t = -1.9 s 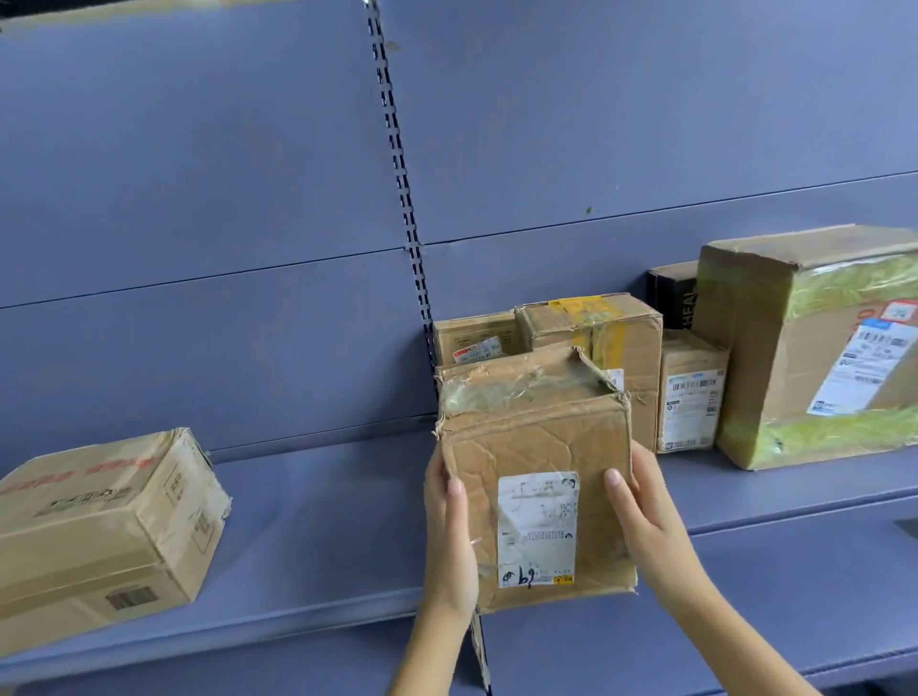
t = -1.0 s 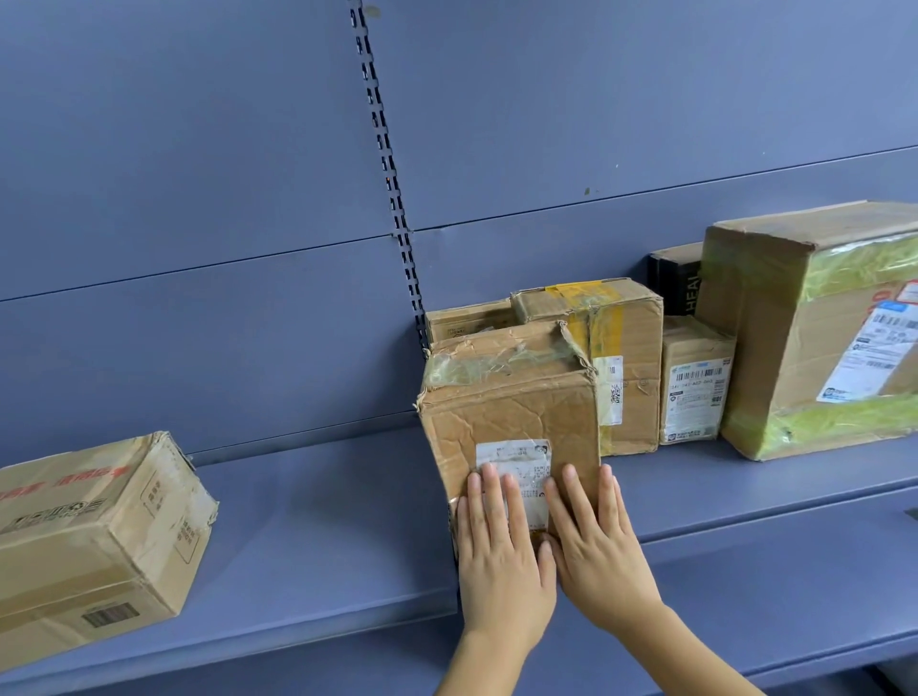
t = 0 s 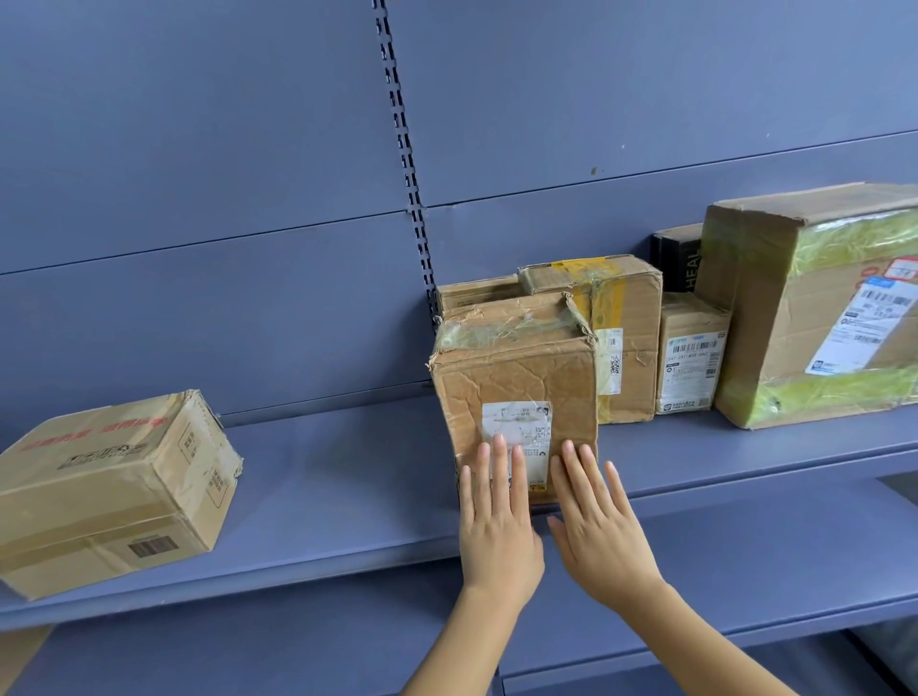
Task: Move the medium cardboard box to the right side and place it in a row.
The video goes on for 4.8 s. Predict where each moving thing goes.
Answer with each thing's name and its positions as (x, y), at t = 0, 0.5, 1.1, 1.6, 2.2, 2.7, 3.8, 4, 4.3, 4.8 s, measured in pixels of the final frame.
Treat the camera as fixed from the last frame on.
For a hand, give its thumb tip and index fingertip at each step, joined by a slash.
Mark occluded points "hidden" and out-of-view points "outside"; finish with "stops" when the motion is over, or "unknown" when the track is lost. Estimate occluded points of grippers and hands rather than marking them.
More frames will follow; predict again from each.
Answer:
cardboard box with red slogan and barcode: (115, 491) (115, 491) (115, 491) (115, 491) (115, 491) (115, 491) (82, 476) (94, 484) (119, 492) (85, 494)
left hand: (524, 539)/(506, 453) (521, 567)/(503, 462) (453, 604)/(445, 514) outside/(153, 638) outside outside outside outside outside/(43, 534) outside
right hand: (556, 502)/(561, 453) (555, 515)/(559, 446) (520, 554)/(521, 491) (290, 641)/(286, 566) (53, 653)/(59, 573) (33, 472)/(87, 431) (48, 481)/(103, 450) (70, 506)/(97, 459) (70, 527)/(112, 472) (7, 528)/(113, 465)

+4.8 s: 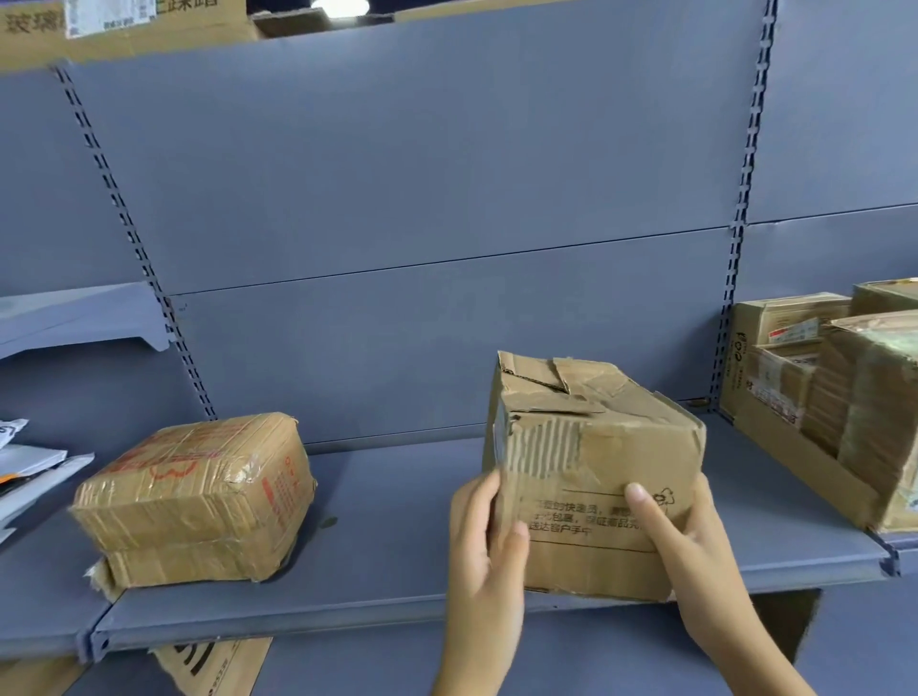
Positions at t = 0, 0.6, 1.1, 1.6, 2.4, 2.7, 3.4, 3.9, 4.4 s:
cardboard box with red slogan and barcode: (595, 476) (525, 480) (541, 486) (561, 518) (595, 496) (590, 471) (701, 476) outside outside
left hand: (526, 521)/(514, 461) (601, 557)/(589, 473) (435, 474)/(435, 450) (442, 436)/(443, 389) (537, 430)/(546, 394) (528, 418)/(548, 423) (626, 524)/(586, 468) outside outside
right hand: (630, 498)/(638, 447) (592, 483)/(605, 464) (602, 512)/(625, 427) (670, 498)/(632, 416) (664, 363)/(590, 384) (626, 265)/(586, 286) (791, 651)/(698, 533) outside unknown

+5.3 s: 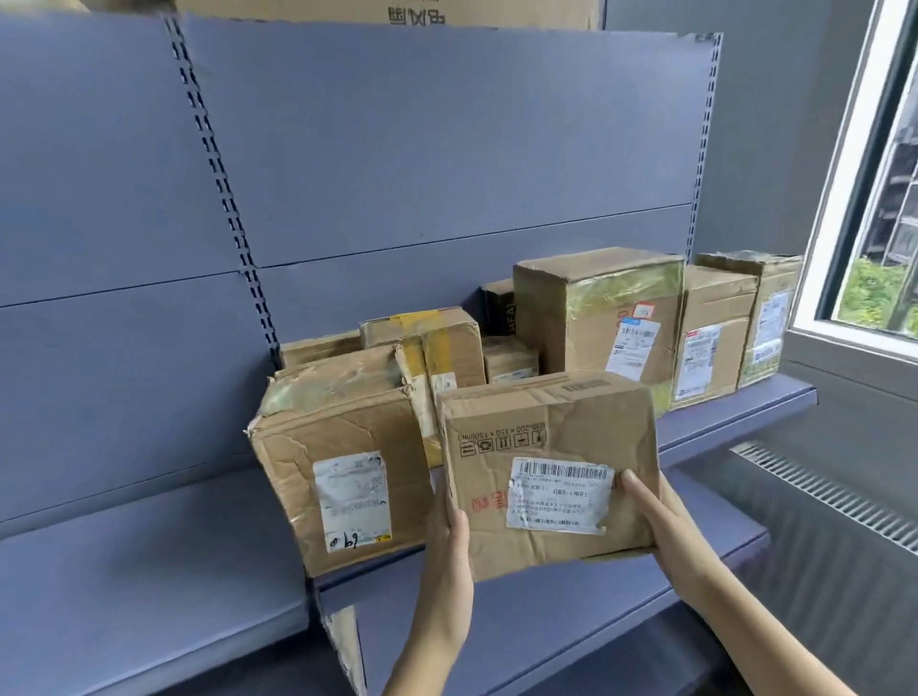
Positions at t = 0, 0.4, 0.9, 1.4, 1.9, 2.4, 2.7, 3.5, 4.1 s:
cardboard box with red slogan and barcode: (551, 474) (528, 450) (510, 434) (511, 434) (521, 433) (510, 431) (516, 435) (525, 446) (525, 446)
left hand: (458, 500)/(459, 467) (467, 485)/(455, 477) (493, 482)/(453, 441) (495, 483)/(455, 445) (516, 499)/(494, 448) (511, 506)/(484, 448) (514, 531)/(478, 464) (374, 583)/(314, 521) outside
right hand: (628, 476)/(606, 445) (587, 439)/(572, 430) (570, 450)/(574, 402) (560, 447)/(570, 412) (562, 474)/(566, 430) (540, 480)/(541, 431) (569, 505)/(563, 449) (396, 561)/(380, 507) outside

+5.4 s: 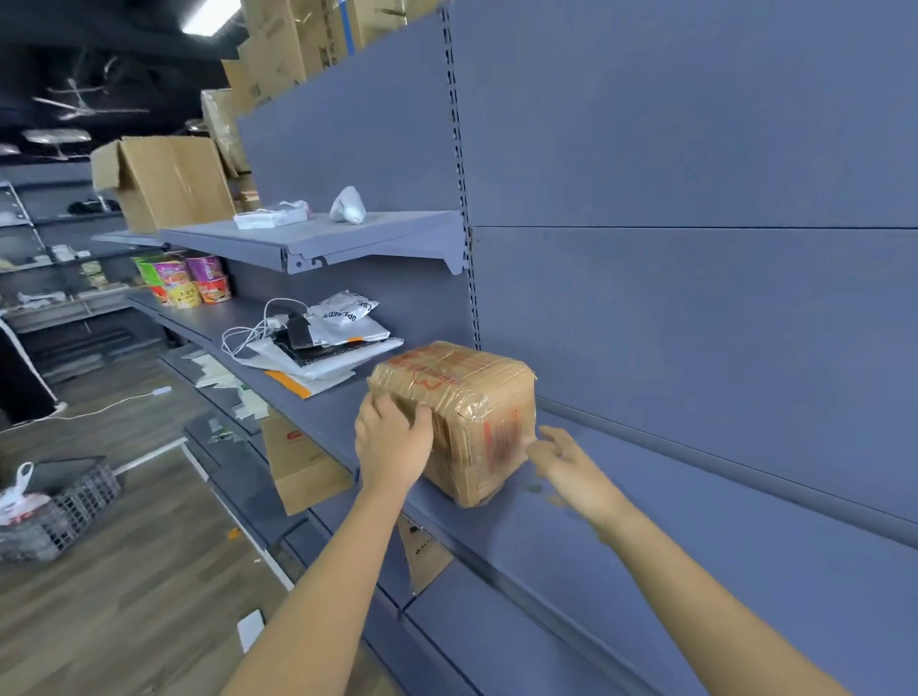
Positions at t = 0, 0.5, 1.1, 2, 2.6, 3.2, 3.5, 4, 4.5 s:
tape-wrapped cardboard box with red print: (456, 419) (451, 416) (655, 482) outside hidden hidden hidden hidden hidden
left hand: (421, 400)/(378, 385) (391, 356)/(388, 366) (532, 371)/(550, 419) outside unknown
right hand: (524, 434)/(530, 423) (507, 391)/(506, 401) (913, 511)/(834, 467) unknown

